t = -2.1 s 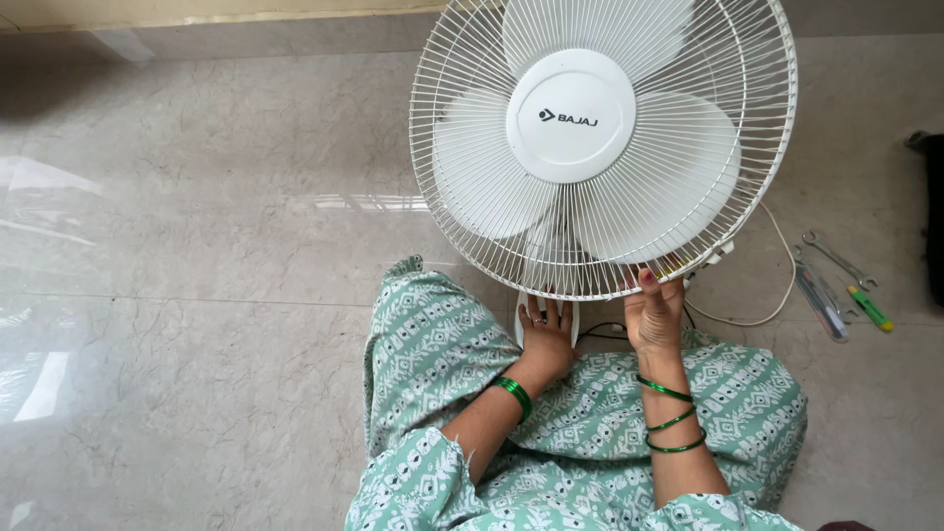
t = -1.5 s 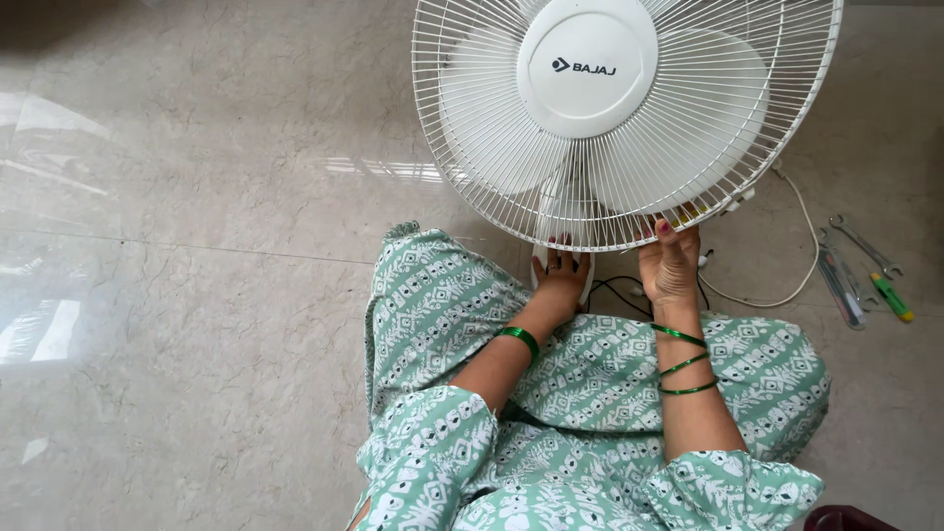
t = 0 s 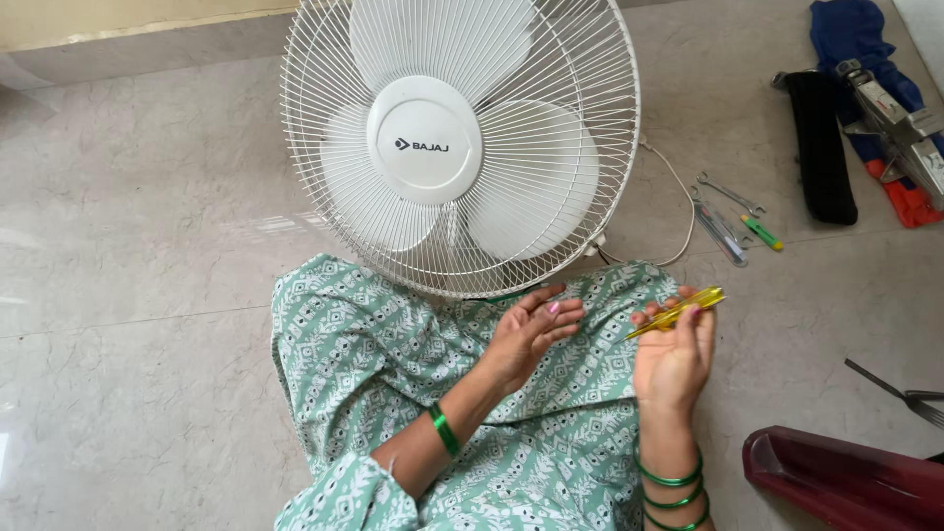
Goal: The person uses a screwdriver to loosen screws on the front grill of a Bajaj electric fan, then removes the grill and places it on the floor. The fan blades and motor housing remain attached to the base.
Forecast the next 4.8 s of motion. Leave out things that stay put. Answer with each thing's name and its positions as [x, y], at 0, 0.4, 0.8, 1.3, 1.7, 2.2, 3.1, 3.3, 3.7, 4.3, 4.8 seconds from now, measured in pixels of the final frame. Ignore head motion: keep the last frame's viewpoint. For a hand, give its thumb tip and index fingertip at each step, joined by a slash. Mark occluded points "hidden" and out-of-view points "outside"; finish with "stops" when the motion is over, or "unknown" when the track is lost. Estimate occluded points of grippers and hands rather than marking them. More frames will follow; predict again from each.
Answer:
yellow screwdriver: [679, 311] [706, 234] [674, 212] [666, 205] stops
left hand: [557, 307]/[565, 288] [601, 272]/[606, 255] [591, 266]/[599, 260] [587, 269]/[597, 263] [591, 272]/[602, 263] [589, 273]/[600, 265] stops
right hand: [697, 304]/[687, 286] [729, 227]/[729, 210] [688, 206]/[693, 187] [673, 197]/[681, 179] [680, 200]/[688, 185] [676, 200]/[683, 184] [670, 202]/[676, 187] [667, 203]/[670, 185] [666, 200]/[689, 153] [667, 193]/[691, 159] [674, 194]/[702, 172]

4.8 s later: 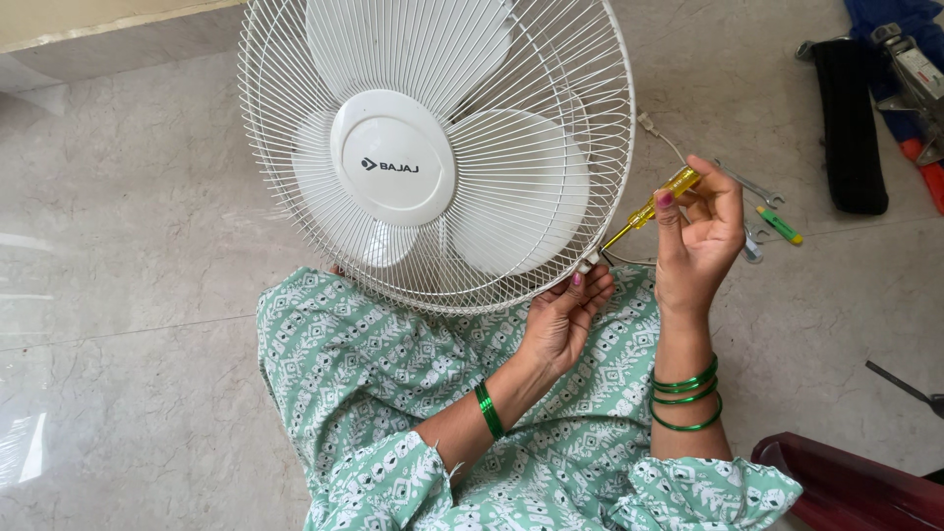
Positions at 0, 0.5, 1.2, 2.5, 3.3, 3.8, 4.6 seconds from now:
left hand: [579, 276]/[589, 268] [578, 280]/[581, 276] [560, 298]/[586, 274] [582, 276]/[556, 240] stops

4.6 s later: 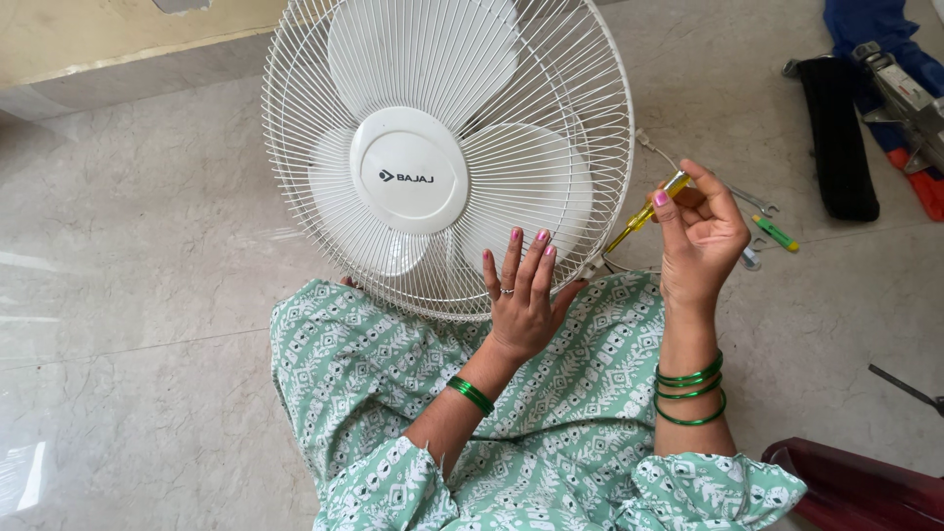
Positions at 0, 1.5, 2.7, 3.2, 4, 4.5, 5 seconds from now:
yellow screwdriver: [649, 211] [651, 208] [652, 205] [665, 201] [663, 192] [646, 202] [637, 194]
left hand: [581, 282]/[550, 248] [697, 183]/[690, 168] [646, 125]/[653, 98] [651, 204]/[677, 162] [667, 195]/[669, 171] [562, 294]/[570, 288] [571, 283]/[579, 280]
right hand: [657, 193]/[684, 162] [640, 252]/[650, 238] [642, 219]/[644, 204] [653, 222]/[638, 219] [641, 219]/[656, 203] [634, 216]/[670, 185] [630, 214]/[670, 158]

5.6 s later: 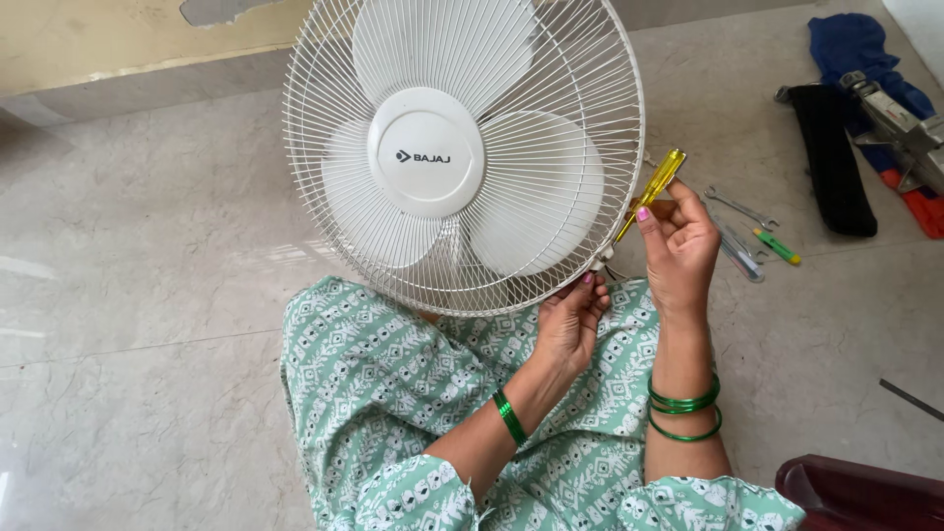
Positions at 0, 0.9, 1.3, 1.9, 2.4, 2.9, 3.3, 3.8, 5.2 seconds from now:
yellow screwdriver: [652, 192] [651, 203] [649, 213] [651, 213] [654, 213] [666, 215] [656, 210] stops
left hand: [587, 277]/[589, 274] [626, 252]/[646, 231] [690, 181]/[696, 144] [686, 200]/[680, 189] [679, 172]/[677, 131] [659, 209]/[667, 162] [576, 304]/[582, 299] [576, 291]/[579, 288] [576, 292]/[580, 288]
right hand: [638, 211]/[656, 178] [640, 223]/[660, 188] [650, 228]/[649, 210] [655, 227]/[670, 214] [648, 227]/[651, 211] [658, 227]/[673, 198] [655, 216]/[721, 173] [652, 209]/[687, 168] [668, 177]/[692, 163]

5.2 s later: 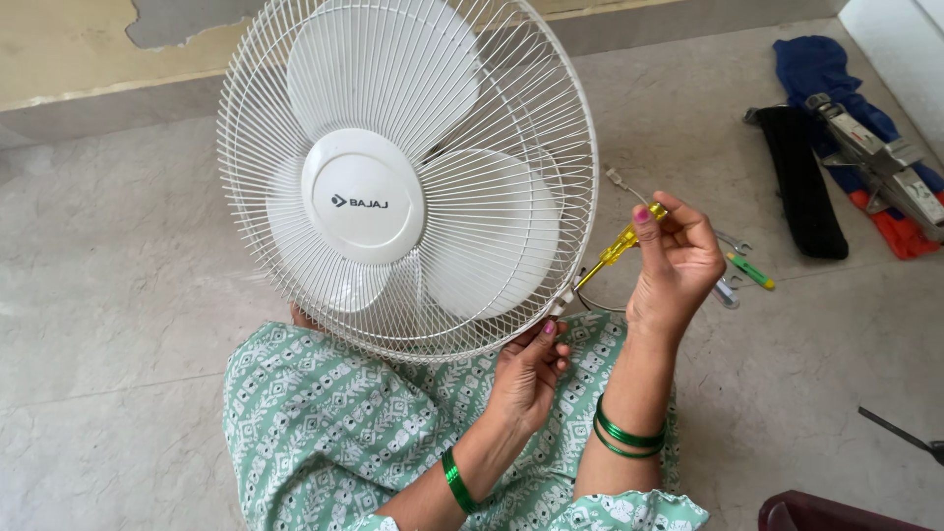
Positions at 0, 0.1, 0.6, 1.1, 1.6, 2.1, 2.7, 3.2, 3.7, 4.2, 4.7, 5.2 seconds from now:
left hand: [549, 326]/[553, 321] [547, 325]/[551, 320] [548, 324]/[548, 319] [553, 328]/[554, 322] [553, 333]/[557, 325] [538, 336]/[561, 318] [531, 330]/[555, 320] [535, 333]/[555, 320] stops
right hand: [635, 212]/[658, 197] [636, 213]/[657, 195] [637, 213]/[650, 188] [630, 219]/[657, 198] [644, 213]/[659, 194] [635, 216]/[660, 192] [628, 220]/[652, 196] [632, 218]/[653, 183] [619, 222]/[654, 198] [635, 223]/[658, 195] [638, 221]/[655, 193] [627, 219]/[656, 191]

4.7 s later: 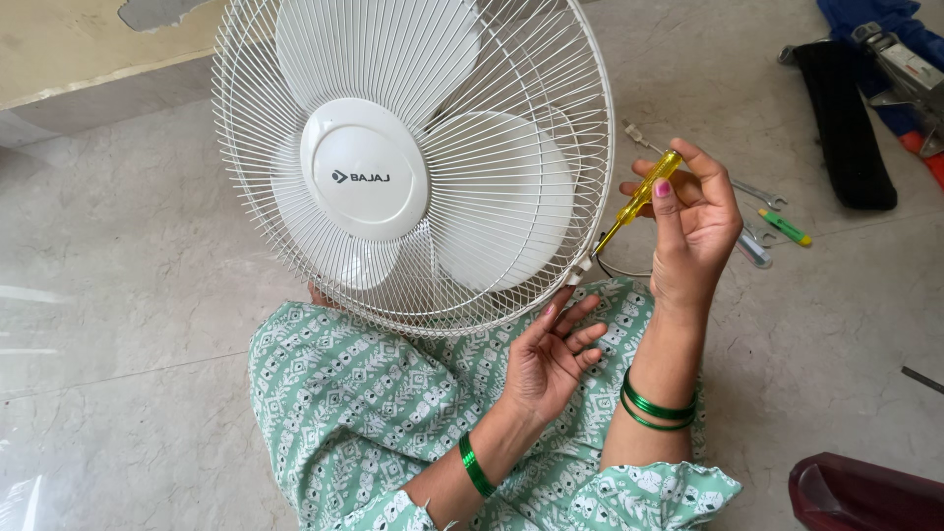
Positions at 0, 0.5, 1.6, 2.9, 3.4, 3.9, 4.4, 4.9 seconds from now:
yellow screwdriver: [639, 199] [638, 199] [643, 204] [627, 220] [632, 208] [636, 196] [640, 208] [643, 209]
left hand: [550, 309]/[572, 288] [550, 308]/[575, 284] [660, 161]/[703, 101] [687, 170]/[691, 152] [648, 191]/[688, 149] [561, 281]/[572, 247] [567, 287]/[574, 261] [566, 286]/[573, 259]
right hand: [655, 178]/[675, 145] [644, 176]/[676, 142] [644, 190]/[674, 152] [642, 199]/[681, 173] [642, 195]/[685, 148] [647, 182]/[679, 140] [655, 184]/[687, 156] [666, 185]/[687, 155]

